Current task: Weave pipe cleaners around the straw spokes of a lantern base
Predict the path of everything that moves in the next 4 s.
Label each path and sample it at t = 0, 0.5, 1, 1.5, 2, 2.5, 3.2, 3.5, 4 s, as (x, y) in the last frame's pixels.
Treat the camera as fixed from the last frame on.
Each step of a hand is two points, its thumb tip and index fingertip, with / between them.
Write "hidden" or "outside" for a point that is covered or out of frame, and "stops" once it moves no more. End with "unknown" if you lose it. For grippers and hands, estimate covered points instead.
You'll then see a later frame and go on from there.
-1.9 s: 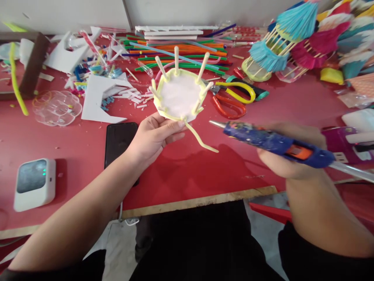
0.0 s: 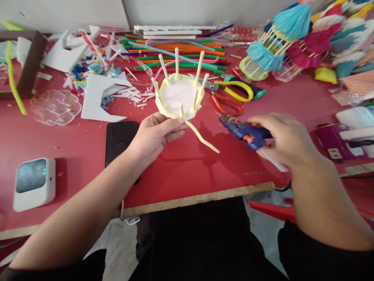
white lantern base with straw spokes: (179, 94) (179, 95) (183, 98) (189, 103) (193, 93) (189, 95) (190, 89) (179, 87) (178, 88)
blue hot glue gun: (248, 133) (280, 127) stops
pale yellow pipe cleaner piece: (202, 138) (197, 132) (197, 117) (205, 116) (198, 114) (190, 119) (184, 128) (176, 127) (168, 123)
left hand: (187, 120)/(181, 120) (188, 121)/(183, 118) (188, 120)/(185, 118) (191, 124)/(190, 120) (190, 119)/(184, 105) (193, 119)/(185, 113) (182, 112)/(179, 112) (174, 106)/(169, 108) (168, 104)/(166, 100)
right hand: (253, 138)/(244, 125) (201, 140)/(202, 133) (203, 116)/(203, 119) (204, 119)/(204, 104) (198, 114)/(200, 110) (193, 121)/(192, 119) (192, 134)/(175, 116) (221, 133)/(203, 125) (278, 141)/(259, 133)

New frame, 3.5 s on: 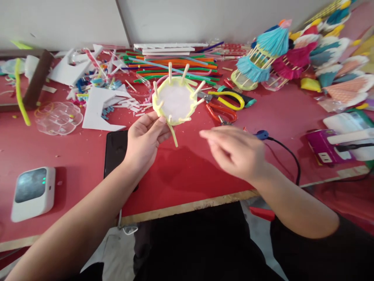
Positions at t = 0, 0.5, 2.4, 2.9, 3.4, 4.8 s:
white lantern base with straw spokes: (175, 100) (175, 101) (186, 114) (191, 118) (191, 118) (173, 100)
scissors with red and yellow handles: (219, 101) (219, 101) hidden hidden (235, 167) (227, 103)
pale yellow pipe cleaner piece: (174, 135) (166, 132) hidden hidden hidden (168, 134)
left hand: (171, 116)/(167, 118) (165, 115)/(163, 111) (170, 130)/(175, 124) (175, 134)/(180, 129) (176, 134)/(181, 130) (162, 118)/(156, 123)
right hand: (216, 141)/(199, 134) (272, 146)/(253, 139) unknown

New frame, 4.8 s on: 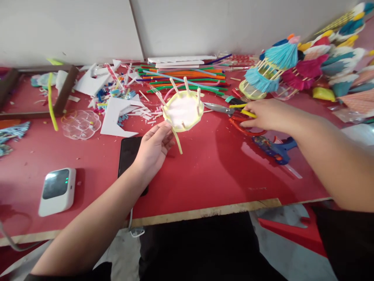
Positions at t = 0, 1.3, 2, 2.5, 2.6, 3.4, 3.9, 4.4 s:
white lantern base with straw spokes: (183, 110) (191, 115) (189, 117) (188, 120) (187, 120) (183, 116) (184, 114) (177, 110)
pale yellow pipe cleaner piece: (178, 141) (206, 135) (207, 135) (209, 133) (209, 133) (204, 139) (204, 141) (201, 130)
left hand: (173, 127)/(166, 131) (190, 137)/(187, 128) (192, 137)/(192, 134) (188, 139)/(191, 130) (187, 137)/(192, 131) (187, 134)/(184, 132) (182, 133)/(182, 130) (179, 124)/(178, 128)
right hand: (239, 122)/(246, 118) (201, 137)/(199, 135) (202, 137)/(199, 135) (205, 134)/(202, 133) (204, 135)/(201, 133) (252, 112)/(248, 109) (245, 125)/(248, 116) unknown

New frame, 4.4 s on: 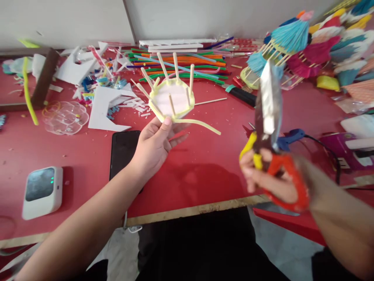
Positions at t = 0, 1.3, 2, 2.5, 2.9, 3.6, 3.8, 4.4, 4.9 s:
white lantern base with straw spokes: (172, 99) (165, 95) (159, 98) (171, 96) (151, 92) (153, 96) (175, 108) (189, 113) (188, 115)
scissors with red and yellow handles: hidden (209, 171) (215, 161) (223, 129) (229, 124) stops
pale yellow pipe cleaner piece: (200, 123) (197, 117) (189, 125) (189, 125) (184, 123) (200, 81) (206, 82) stops
left hand: (175, 116)/(174, 120) (173, 117)/(173, 117) (164, 113)/(167, 116) (175, 118)/(173, 123) (160, 110)/(160, 116) (160, 114)/(158, 120) (174, 121)/(174, 123) (191, 134)/(190, 132) (193, 135)/(185, 124)

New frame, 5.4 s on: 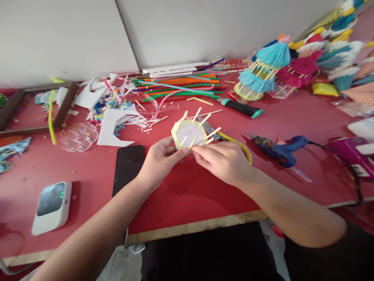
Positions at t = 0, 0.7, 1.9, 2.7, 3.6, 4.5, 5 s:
white lantern base with straw spokes: (190, 134) (186, 128) (186, 129) (187, 128) (188, 127) (186, 127) (189, 125)
left hand: (194, 149)/(190, 140) (189, 147)/(187, 140) (185, 141)/(181, 132) (186, 147)/(173, 118) (193, 153)/(169, 117) (191, 151)/(166, 115) (193, 151)/(169, 116)
right hand: (196, 151)/(193, 153) (195, 152)/(187, 149) (193, 151)/(188, 147) (193, 153)/(189, 147) (200, 149)/(191, 146) (195, 151)/(188, 150) (198, 148)/(192, 145)

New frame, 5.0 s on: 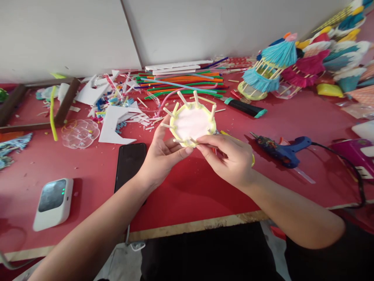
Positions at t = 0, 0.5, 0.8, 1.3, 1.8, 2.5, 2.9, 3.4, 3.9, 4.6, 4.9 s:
white lantern base with straw spokes: (193, 123) (194, 121) (193, 122) (190, 125) (187, 124) (190, 122) (195, 122) (189, 125) (193, 128) (197, 136) (197, 133)
left hand: (197, 149)/(172, 114) (197, 153)/(171, 114) (196, 148)/(172, 113) (196, 149)/(172, 115) (195, 151)/(168, 119) (195, 150)/(175, 119) (178, 142)/(170, 113) (177, 133)/(171, 118) (177, 146)/(177, 130) (183, 138)/(181, 128) (193, 148)/(182, 122)
right hand: (201, 146)/(196, 144) (202, 145)/(196, 143) (201, 147)/(195, 144) (201, 147)/(193, 145) (195, 147)/(197, 146) (199, 141)/(201, 144) (208, 137)/(211, 141) (208, 137)/(206, 141) (210, 133)/(213, 137) (212, 124)/(212, 125) (216, 123)/(216, 123)

